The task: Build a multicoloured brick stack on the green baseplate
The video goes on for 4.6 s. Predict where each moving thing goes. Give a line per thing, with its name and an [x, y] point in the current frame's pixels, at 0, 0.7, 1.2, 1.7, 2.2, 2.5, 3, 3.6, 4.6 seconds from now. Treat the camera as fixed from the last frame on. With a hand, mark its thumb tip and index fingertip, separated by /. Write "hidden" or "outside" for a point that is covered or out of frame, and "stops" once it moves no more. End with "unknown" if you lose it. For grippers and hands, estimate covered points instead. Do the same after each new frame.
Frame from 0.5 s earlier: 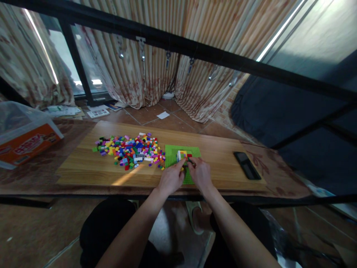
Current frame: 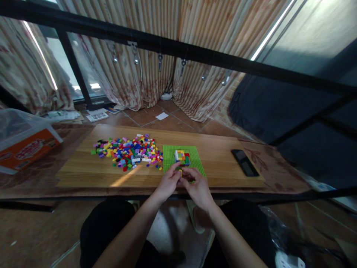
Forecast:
small yellow brick: [180, 171] [195, 159] [190, 159] [189, 158] [189, 158] [188, 157] hidden hidden hidden
left hand: [181, 172]/[183, 163] [181, 171]/[181, 165] [182, 172]/[182, 167] [181, 173]/[182, 168] [181, 174]/[182, 169] [181, 173]/[180, 168] [141, 160]/[140, 156] [114, 160]/[113, 157] [104, 158]/[103, 158]
right hand: [183, 179]/[180, 170] [193, 162]/[193, 159] [191, 160]/[190, 158] [190, 159]/[188, 158] [187, 158]/[189, 158] [188, 156]/[190, 158] [178, 183]/[175, 177] [180, 186]/[180, 177] [146, 166]/[143, 163]

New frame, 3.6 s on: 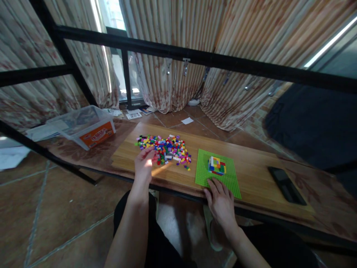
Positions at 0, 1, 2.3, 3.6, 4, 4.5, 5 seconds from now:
left hand: [157, 151]/[154, 149] [147, 149]/[145, 149] [162, 158]/[163, 157] [159, 155]/[159, 154] [159, 155]/[159, 155] [159, 154]/[159, 154] [167, 151]/[166, 148]
right hand: [207, 190]/[207, 181] [176, 163]/[173, 160] [180, 160]/[179, 159] [181, 149]/[178, 148] [173, 151]/[170, 150] [166, 146]/[167, 145] [173, 148]/[171, 153]

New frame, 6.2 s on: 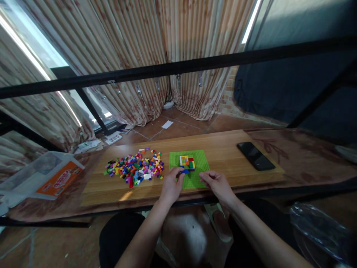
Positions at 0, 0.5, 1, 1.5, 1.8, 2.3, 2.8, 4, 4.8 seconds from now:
left hand: [183, 174]/[186, 171] [184, 168]/[187, 164] [176, 170]/[175, 163] [180, 168]/[180, 163] [180, 165]/[179, 163] [183, 165]/[182, 163] [183, 167]/[185, 167] [138, 188]/[138, 183] [143, 185]/[145, 182]
right hand: [199, 173]/[200, 179] [204, 161]/[204, 166] [190, 162]/[194, 159] [189, 164]/[193, 159] [189, 165]/[192, 160] [189, 164]/[192, 160] [195, 159]/[193, 160] [191, 175]/[189, 160] [191, 176]/[189, 160]

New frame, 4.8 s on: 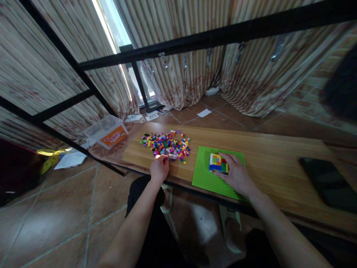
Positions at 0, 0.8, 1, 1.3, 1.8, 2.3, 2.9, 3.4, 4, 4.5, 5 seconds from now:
long red brick: [158, 154] [158, 154] [158, 154] [158, 154] [158, 154] [158, 154] [158, 154] [158, 154] [158, 154] [151, 160] [156, 154]
left hand: [166, 161]/[168, 159] [209, 165]/[210, 164] [210, 166]/[212, 164] [206, 166]/[210, 163] [209, 164]/[210, 164] [209, 164]/[211, 165] [208, 161]/[209, 161] [210, 162]/[212, 157] [207, 160]/[207, 157] [154, 161]/[152, 158] [154, 158]/[155, 158]
right hand: [214, 170]/[217, 154] [215, 170]/[216, 153] [214, 170]/[216, 153] [215, 170]/[216, 153] [215, 170]/[216, 153] [215, 170]/[216, 153] [238, 154]/[238, 147] [224, 162]/[222, 156] stops

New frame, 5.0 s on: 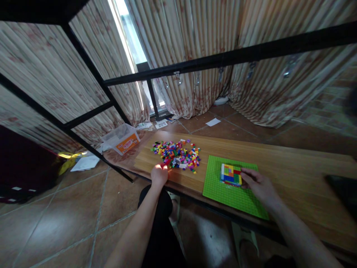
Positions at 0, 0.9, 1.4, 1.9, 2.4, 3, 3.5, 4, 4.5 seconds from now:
long red brick: [167, 162] [237, 163] [229, 163] stops
left hand: [165, 166]/[166, 166] [228, 160]/[232, 163] [222, 160]/[225, 164] [224, 162]/[226, 164] [224, 162]/[226, 163] [224, 162]/[226, 163] [184, 170]/[185, 167] [174, 165]/[174, 162] [171, 161]/[172, 159]
right hand: [239, 173]/[238, 170] [240, 166]/[235, 163] [234, 165]/[229, 165] [236, 163]/[231, 166] [235, 163]/[230, 165] [235, 163]/[230, 165] [236, 165]/[231, 167] stops

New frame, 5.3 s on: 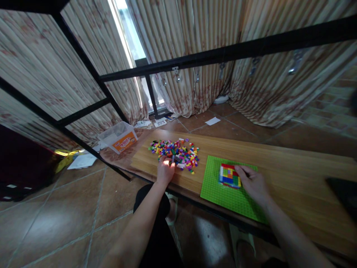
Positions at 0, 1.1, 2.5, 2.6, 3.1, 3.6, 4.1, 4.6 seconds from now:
long pale blue brick: [172, 160] [229, 169] stops
white brick: [181, 165] [181, 165] [181, 165] [181, 165] [181, 165] [181, 165] [181, 163] [192, 172]
left hand: [173, 163]/[173, 161] [221, 166]/[222, 171] [223, 164]/[225, 164] [223, 164]/[224, 164] [224, 163]/[224, 164] [197, 174]/[197, 172] [182, 165]/[181, 162] [191, 173]/[188, 174]
right hand: [236, 168]/[231, 168] [239, 172]/[234, 166] [233, 166]/[230, 165] [232, 166]/[230, 165] [232, 167]/[231, 166] [241, 164]/[234, 165] [239, 165]/[234, 167] [242, 165]/[237, 165]

